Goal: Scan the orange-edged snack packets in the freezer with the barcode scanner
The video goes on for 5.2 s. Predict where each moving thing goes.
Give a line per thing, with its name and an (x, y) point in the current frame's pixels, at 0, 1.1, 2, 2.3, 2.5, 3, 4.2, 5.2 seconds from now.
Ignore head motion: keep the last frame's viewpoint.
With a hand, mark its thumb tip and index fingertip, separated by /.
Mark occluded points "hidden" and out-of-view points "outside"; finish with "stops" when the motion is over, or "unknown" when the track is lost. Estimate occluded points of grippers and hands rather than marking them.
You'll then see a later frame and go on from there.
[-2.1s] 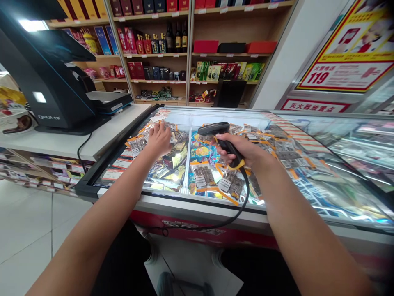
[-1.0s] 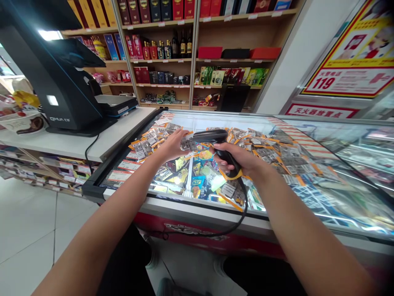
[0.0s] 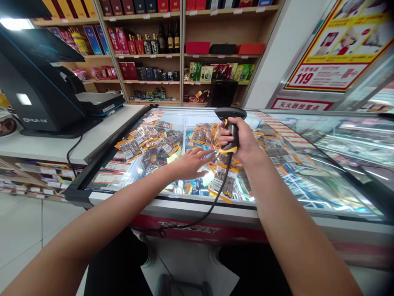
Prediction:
black and yellow barcode scanner: (231, 128) (218, 139) (208, 150) (228, 130) (229, 129) (219, 137) (224, 133) (215, 141)
orange-edged snack packet: hidden (196, 153) (174, 145) (174, 143) hidden hidden hidden hidden
orange-edged snack packet: hidden hidden hidden (198, 134) (196, 135) (187, 125) hidden hidden
orange-edged snack packet: hidden hidden hidden hidden hidden hidden (197, 139) (184, 123)
left hand: (207, 173)/(215, 162) (197, 168)/(203, 155) (180, 151)/(179, 141) (181, 151)/(183, 139) (198, 139)/(194, 135) (182, 126)/(182, 131) (194, 145)/(199, 142) (185, 128)/(178, 118)
right hand: (223, 115)/(226, 124) (208, 133)/(210, 137) (197, 145)/(207, 154) (220, 119)/(222, 127) (224, 120)/(225, 126) (211, 128)/(212, 135) (219, 124)/(218, 129) (207, 134)/(208, 141)

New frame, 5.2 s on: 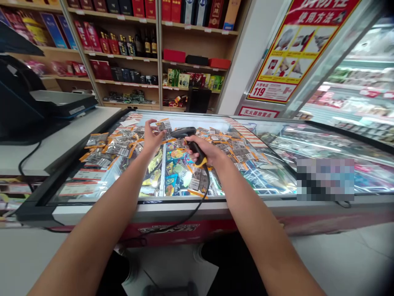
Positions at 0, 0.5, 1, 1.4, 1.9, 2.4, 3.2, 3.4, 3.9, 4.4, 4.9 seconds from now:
black and yellow barcode scanner: (191, 144) (192, 145) (202, 136) (198, 138) (192, 142) (196, 139) (195, 144) (194, 143) (194, 144) (203, 136) (211, 133)
orange-edged snack packet: (163, 127) (164, 130) (143, 131) hidden hidden hidden hidden hidden hidden hidden hidden
orange-edged snack packet: hidden hidden (182, 136) (181, 139) (167, 126) (146, 132) hidden hidden hidden hidden hidden
orange-edged snack packet: hidden hidden hidden hidden hidden hidden (176, 143) (176, 143) (176, 144) (166, 144) hidden
left hand: (165, 132)/(157, 123) (165, 131)/(159, 123) (159, 137)/(160, 127) (180, 144)/(178, 138) (166, 130)/(161, 124) (144, 130)/(147, 128) (177, 151)/(175, 139) (177, 151)/(170, 133) (177, 151)/(175, 128) (172, 149)/(167, 140) (184, 152)/(188, 147)
right hand: (184, 138)/(186, 144) (184, 141)/(189, 146) (197, 130)/(196, 134) (192, 132)/(193, 137) (184, 136)/(187, 143) (189, 133)/(191, 138) (187, 137)/(189, 142) (187, 138)/(189, 141) (186, 139)/(190, 142) (197, 129)/(197, 134) (208, 123)/(206, 130)

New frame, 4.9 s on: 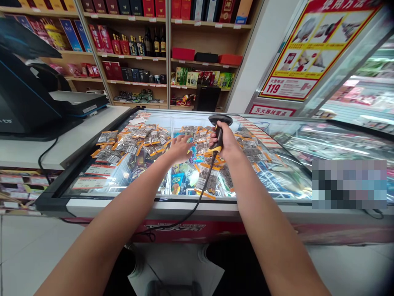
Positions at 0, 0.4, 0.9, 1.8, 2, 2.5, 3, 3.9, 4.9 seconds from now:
black and yellow barcode scanner: (220, 131) (219, 131) (214, 134) (201, 147) (201, 147) (210, 140) (218, 133) (202, 147) (205, 144)
orange-edged snack packet: hidden hidden (187, 149) (179, 146) (180, 147) (177, 143) hidden hidden hidden
orange-edged snack packet: hidden hidden hidden hidden hidden hidden (207, 157) (184, 145) hidden
left hand: (191, 151)/(195, 146) (193, 152)/(195, 148) (190, 154)/(191, 144) (183, 147)/(179, 143) (182, 148)/(178, 144) (182, 147)/(176, 142) (204, 159)/(211, 144) (181, 145)/(183, 140) (191, 153)/(195, 144)
right hand: (217, 121)/(215, 128) (217, 121)/(214, 128) (209, 125)/(208, 131) (192, 141)/(197, 148) (193, 140)/(198, 147) unknown

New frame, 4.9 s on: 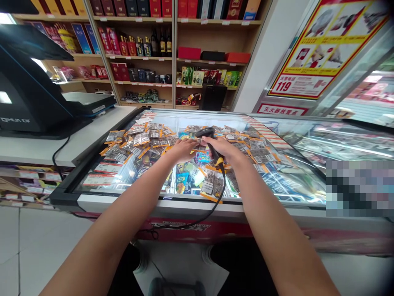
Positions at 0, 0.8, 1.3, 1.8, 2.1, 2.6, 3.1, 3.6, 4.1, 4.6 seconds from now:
black and yellow barcode scanner: (210, 144) (209, 145) (227, 133) (222, 135) (212, 144) (210, 144) (218, 140) (226, 134) (216, 139) (206, 142)
orange-edged snack packet: (196, 149) (188, 141) (179, 137) hidden hidden hidden hidden hidden hidden hidden
orange-edged snack packet: hidden hidden hidden (200, 133) (188, 137) (187, 137) (170, 134) hidden hidden hidden
orange-edged snack packet: hidden hidden hidden hidden hidden hidden hidden (211, 165) (186, 143) (187, 143)
left hand: (196, 153)/(200, 144) (188, 147)/(187, 141) (188, 143)/(185, 136) (203, 146)/(203, 136) (192, 153)/(191, 145) (191, 152)/(190, 146) (182, 148)/(177, 144) (213, 177)/(209, 168) (181, 132)/(181, 132) (178, 134)/(182, 132)
right hand: (202, 138)/(205, 147) (202, 139)/(205, 146) (225, 125)/(223, 131) (219, 128)/(216, 133) (205, 138)/(208, 144) (203, 138)/(207, 145) (212, 131)/(212, 137) (223, 126)/(220, 131) (209, 132)/(210, 137) (199, 136)/(201, 144)

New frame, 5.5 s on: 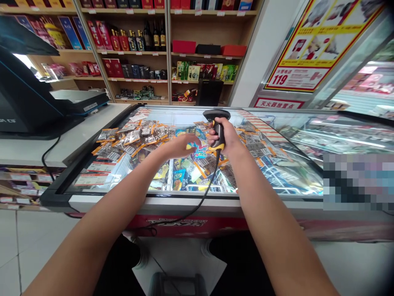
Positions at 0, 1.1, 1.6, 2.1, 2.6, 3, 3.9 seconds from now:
black and yellow barcode scanner: (219, 127) (204, 139) (210, 135) (205, 139) (207, 138) (207, 141) (214, 133)
orange-edged snack packet: (206, 164) (186, 144) (184, 144) hidden hidden hidden hidden
orange-edged snack packet: hidden hidden hidden (195, 145) (185, 139) (185, 139) hidden
left hand: (196, 148)/(202, 148) (191, 151)/(184, 139) (190, 148)/(181, 137) (196, 149)/(196, 142) (187, 144)/(185, 139) (186, 143)/(185, 141) (194, 152)/(197, 146)
right hand: (213, 116)/(213, 124) (196, 132)/(201, 138) (203, 128)/(204, 133) (196, 134)/(200, 138) (200, 133)/(203, 140) (199, 135)/(203, 142) (209, 125)/(208, 132)

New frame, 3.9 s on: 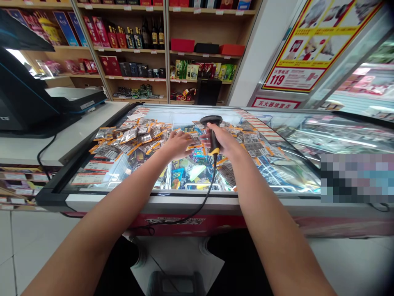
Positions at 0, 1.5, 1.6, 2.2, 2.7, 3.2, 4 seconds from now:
black and yellow barcode scanner: (212, 132) (213, 131) (214, 133) (211, 141) (211, 140) (209, 139) (206, 137)
orange-edged snack packet: hidden (198, 141) (196, 140) (188, 136) (187, 136) (176, 136) hidden
left hand: (193, 151)/(196, 145) (193, 154)/(197, 146) (193, 151)/(196, 144) (190, 145)/(189, 140) (190, 143)/(188, 139) (184, 143)/(180, 141) (190, 152)/(194, 142)
right hand: (207, 124)/(207, 131) (208, 122)/(207, 131) (208, 125)/(208, 134) (203, 133)/(204, 141) (204, 134)/(205, 142) unknown

